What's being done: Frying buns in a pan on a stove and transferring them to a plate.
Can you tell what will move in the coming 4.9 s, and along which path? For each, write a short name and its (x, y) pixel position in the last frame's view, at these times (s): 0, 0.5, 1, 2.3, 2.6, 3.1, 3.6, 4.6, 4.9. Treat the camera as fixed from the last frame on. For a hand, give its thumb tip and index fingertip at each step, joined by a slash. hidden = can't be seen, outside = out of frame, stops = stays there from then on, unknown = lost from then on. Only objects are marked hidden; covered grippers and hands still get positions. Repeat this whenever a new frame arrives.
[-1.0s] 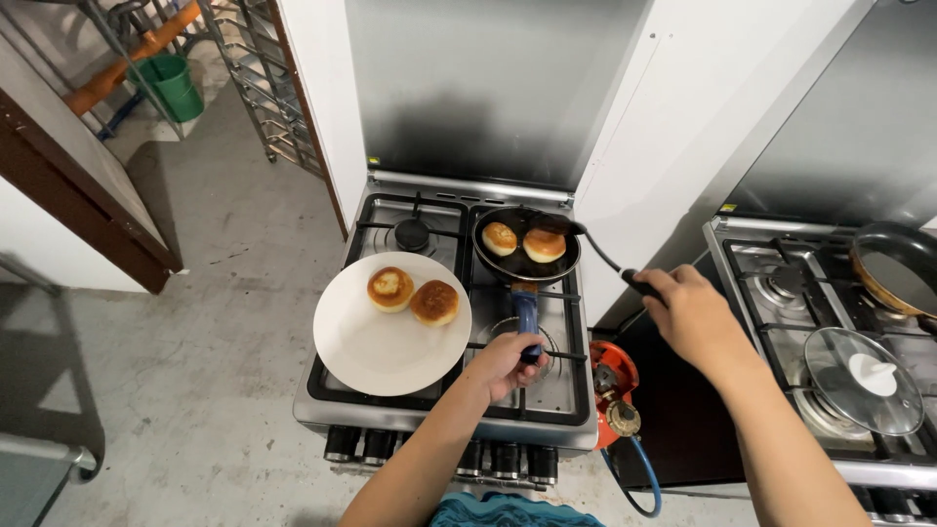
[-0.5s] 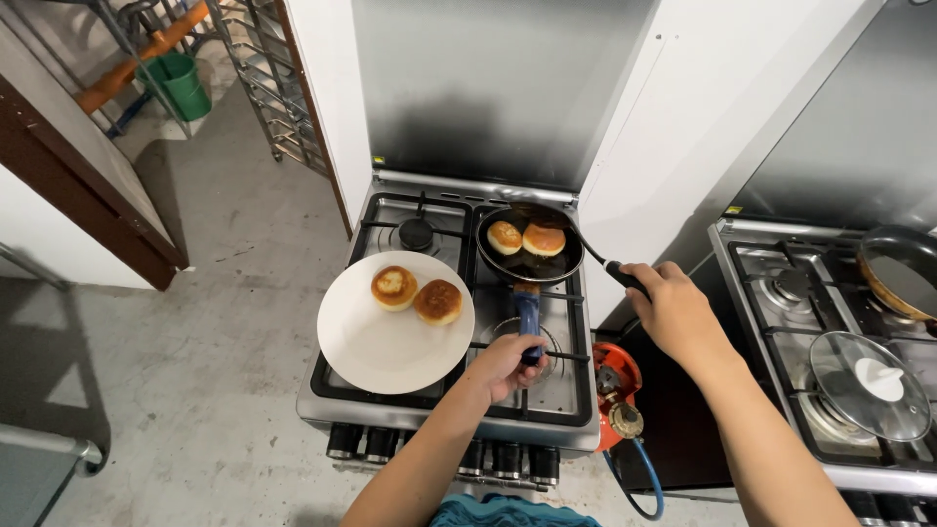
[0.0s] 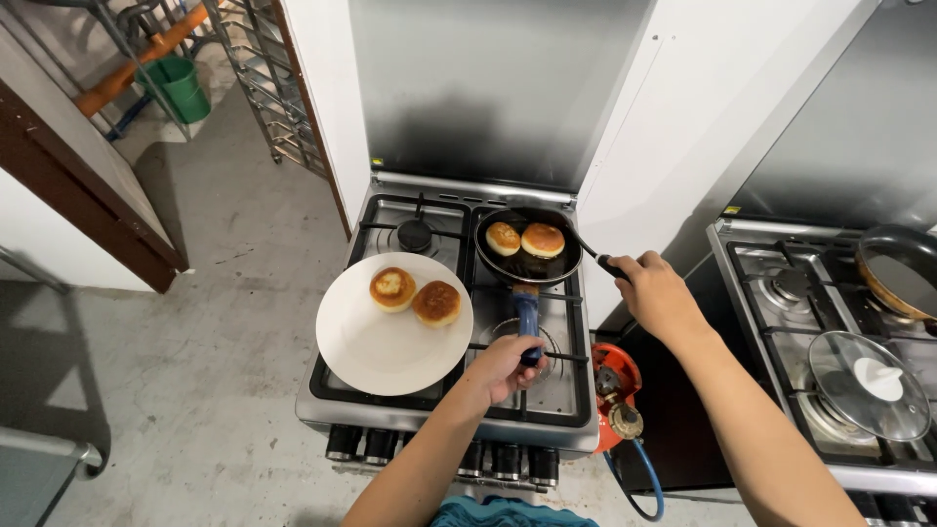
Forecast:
black slotted spatula: (581, 243) (598, 240) (569, 235) (585, 240) (598, 236) (590, 241) (597, 234) (552, 246) (552, 245)
right hand: (619, 283)/(614, 259) (645, 283)/(639, 260) (605, 273)/(601, 254) (625, 284)/(623, 262) (634, 284)/(632, 261) (614, 282)/(615, 262) (633, 276)/(634, 255) (608, 287)/(587, 263) (602, 283)/(583, 257)

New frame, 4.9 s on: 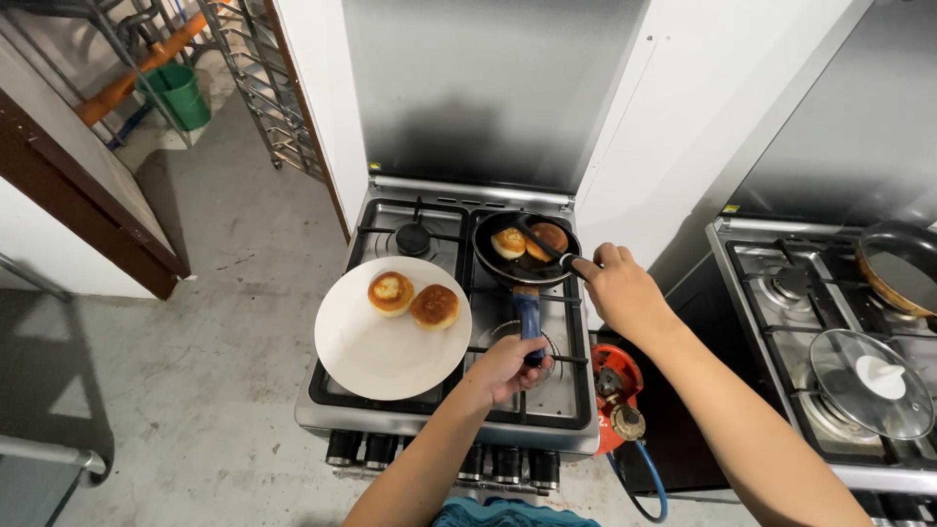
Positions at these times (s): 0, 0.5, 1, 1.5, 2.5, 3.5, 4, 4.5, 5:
black slotted spatula: (548, 247) (581, 244) (563, 269) (584, 282) (582, 297) (453, 348) (452, 328) (602, 257) (583, 262)
smaller golden fried bun: (508, 243) (510, 251) (498, 259) (499, 269) (500, 261) (359, 340) (369, 338) stops
larger golden fried bun: (548, 240) (548, 240) (548, 240) (548, 240) (548, 240) (548, 240) (548, 240) (548, 240) (513, 243)
left hand: (543, 341)/(541, 349) (544, 342)/(540, 349) (543, 345)/(542, 352) (540, 360)/(536, 368) (529, 367)/(529, 369) (464, 476)/(473, 473) (396, 466)/(408, 465) (517, 420)/(513, 405) (528, 359)/(520, 356)
right hand: (598, 284)/(579, 259) (625, 282)/(612, 255) (613, 301)/(614, 283) (645, 306)/(639, 301) (643, 316)/(626, 307) (526, 337)/(508, 337) (511, 359)/(501, 333) (627, 294)/(625, 275) (619, 289)/(617, 276)

